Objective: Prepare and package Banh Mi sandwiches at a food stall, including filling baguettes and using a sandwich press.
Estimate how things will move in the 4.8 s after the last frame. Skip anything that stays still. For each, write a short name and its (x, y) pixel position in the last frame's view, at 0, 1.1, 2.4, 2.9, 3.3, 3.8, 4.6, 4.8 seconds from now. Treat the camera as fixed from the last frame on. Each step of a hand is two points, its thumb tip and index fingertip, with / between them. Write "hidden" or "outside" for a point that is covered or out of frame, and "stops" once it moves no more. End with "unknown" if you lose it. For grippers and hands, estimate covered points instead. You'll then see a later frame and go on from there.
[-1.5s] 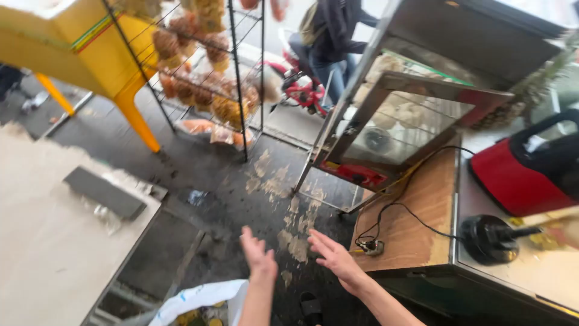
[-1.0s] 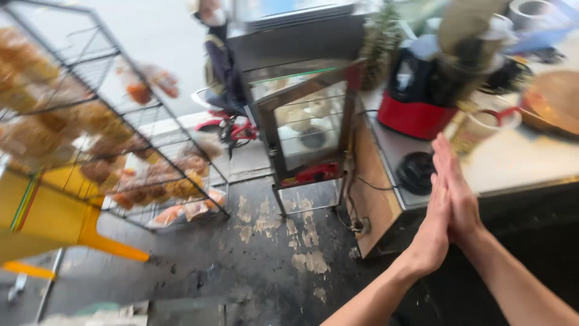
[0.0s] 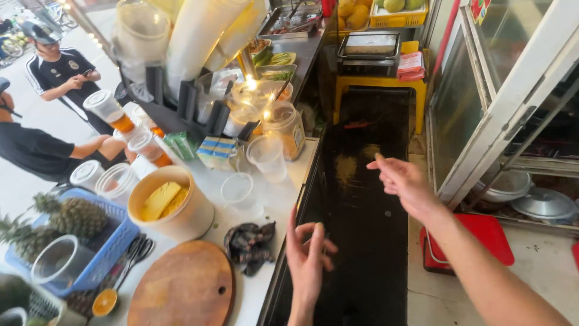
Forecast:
split baguette sandwich: hidden outside outside outside (280, 2) outside (275, 4) (272, 20)
left hand: (321, 231)/(293, 207) outside outside/(259, 1) (291, 1)/outside (285, 7)/(276, 7) outside (290, 3)/(276, 6) (288, 21)/(275, 20)
right hand: (380, 160)/(369, 170) outside outside outside (284, 1)/outside outside outside outside

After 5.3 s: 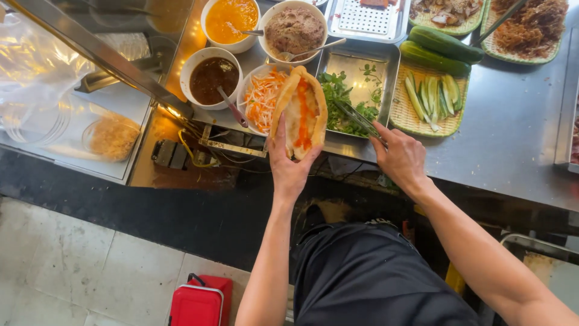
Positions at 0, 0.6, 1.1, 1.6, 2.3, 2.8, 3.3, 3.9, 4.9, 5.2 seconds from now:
split baguette sandwich: (299, 112) (356, 82) (363, 86) (344, 95) (361, 94) (363, 96) (365, 93) (369, 59) outside outside
metal tongs: (364, 123) (391, 102) (407, 93) (409, 82) (446, 116) (442, 115) (454, 115) (431, 69) outside outside
left hand: (321, 147)/(282, 115) (389, 119)/(335, 76) (394, 129)/(339, 80) (376, 135)/(318, 94) (388, 133)/(339, 84) (388, 136)/(343, 87) (381, 132)/(346, 86) (392, 105)/(345, 47) (357, 33)/outside (362, 36)/outside
right hand: (372, 139)/(373, 123) (397, 126)/(404, 107) (414, 118)/(419, 97) (411, 106)/(420, 85) (450, 135)/(456, 122) (444, 137)/(454, 119) (454, 135)/(463, 122) (440, 99)/(446, 82) outside outside

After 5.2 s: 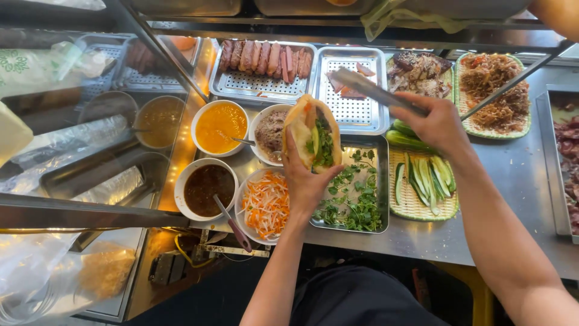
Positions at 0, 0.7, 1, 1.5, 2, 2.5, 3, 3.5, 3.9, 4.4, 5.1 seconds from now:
split baguette sandwich: (312, 134) (321, 118) (308, 125) (291, 135) (276, 128) (235, 142) (278, 141) (360, 142) (396, 133) (375, 126) (425, 137)
metal tongs: (378, 94) (369, 135) (397, 94) (388, 89) (323, 142) (292, 69) (332, 154) (439, 114) (463, 118) (424, 103) (476, 166)
left hand: (344, 167)/(288, 126) (354, 151)/(297, 113) (346, 156)/(284, 120) (331, 164)/(266, 132) (310, 160)/(253, 124) (274, 171)/(210, 141) (307, 181)/(253, 139) (386, 183)/(335, 132) (428, 167)/(370, 124) (403, 158)/(349, 115) (438, 186)/(400, 122)
right hand: (391, 112)/(397, 98) (388, 156)/(387, 136) (403, 107)/(407, 91) (394, 100)/(396, 88) (349, 156)/(342, 139) (301, 75)/(298, 69) (346, 177)/(351, 157) (449, 131)/(450, 114) (476, 135)/(476, 123) (424, 112)/(430, 103) (485, 190)/(494, 171)

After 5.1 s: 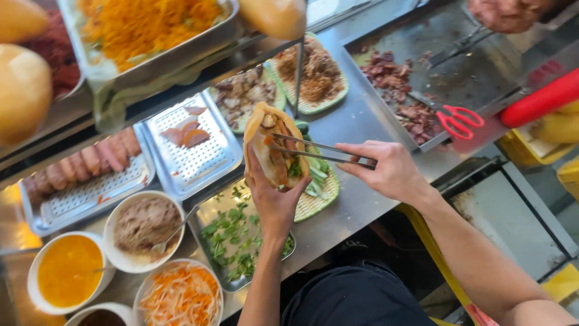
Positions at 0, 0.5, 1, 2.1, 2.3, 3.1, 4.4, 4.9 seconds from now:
split baguette sandwich: (275, 147) (411, 108) (429, 83) (405, 95) (402, 96) (403, 94) (351, 128) (108, 310)
metal tongs: (324, 151) (460, 81) (479, 100) (469, 104) (455, 63) (429, 38) (417, 89) outside
left hand: (312, 180)/(247, 146) (441, 141)/(381, 104) (456, 111)/(407, 82) (436, 122)/(382, 97) (433, 121)/(376, 97) (437, 115)/(374, 97) (392, 146)/(322, 137) (181, 305)/outside
right hand: (342, 167)/(338, 148) (470, 94)/(467, 81) (509, 110)/(495, 102) (491, 118)/(482, 99) (465, 79)/(466, 62) (433, 49)/(434, 37) (448, 104)/(436, 77) (31, 137)/(3, 100)

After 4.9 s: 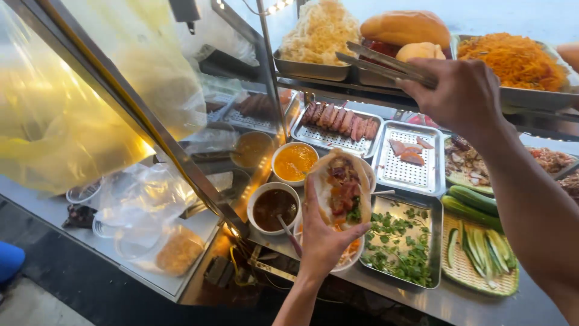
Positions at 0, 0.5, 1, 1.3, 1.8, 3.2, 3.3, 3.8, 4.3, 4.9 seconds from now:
split baguette sandwich: (338, 190) (291, 135) (304, 137) (305, 146) (316, 168) (257, 250) (256, 250) (280, 238) (274, 230) (257, 234)
metal tongs: (387, 64) (356, 37) (353, 134) (359, 168) (375, 201) (352, 244) (351, 249) (331, 256) (325, 279) (361, 256)
left hand: (369, 227)/(309, 174) (314, 166)/(267, 122) (329, 176)/(279, 129) (332, 183)/(281, 136) (341, 201)/(296, 162) (286, 287)/(233, 247) (283, 286)/(231, 243) (306, 281)/(254, 229) (299, 268)/(248, 218) (282, 271)/(232, 229)
right hand: (405, 83)/(414, 60) (363, 47)/(369, 31) (356, 154)/(367, 138) (367, 187)/(374, 172) (387, 224)/(392, 202) (363, 264)/(362, 245) (361, 268)/(359, 252) (335, 288)/(341, 263) (333, 316)/(335, 281) (365, 274)/(375, 260)

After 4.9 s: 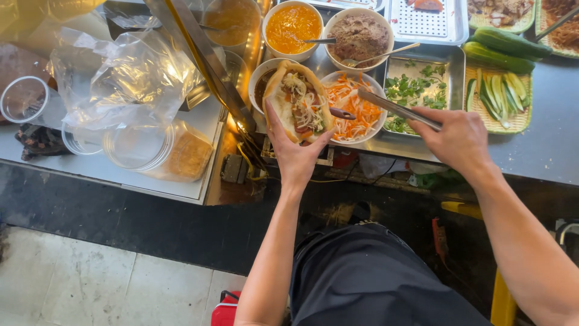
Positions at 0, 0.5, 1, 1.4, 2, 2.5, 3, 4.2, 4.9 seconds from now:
split baguette sandwich: (298, 102) (301, 104) (302, 105) (301, 108) (321, 103) (286, 135) (263, 154) (282, 112) (264, 132)
metal tongs: (400, 110) (398, 115) (406, 112) (407, 102) (426, 101) (421, 113) stops
sauce ladle with brown handle: (335, 111) (335, 111) (335, 111) (335, 111) (335, 111) (335, 111) (295, 84) (340, 81) (306, 94)
left hand: (331, 135)/(267, 102) (333, 137)/(270, 101) (333, 138)/(272, 102) (332, 141)/(274, 101) (350, 143)/(287, 103) (314, 169)/(252, 148) (260, 184)/(236, 160) (242, 141)/(250, 106) (220, 169)/(226, 133)
right hand: (411, 121)/(416, 109) (411, 129)/(416, 115) (421, 126)/(424, 112) (428, 125)/(431, 103) (442, 134)/(450, 107) (393, 131)/(404, 108) (314, 86)/(314, 75) (407, 78)/(401, 70) (338, 109)/(341, 98)

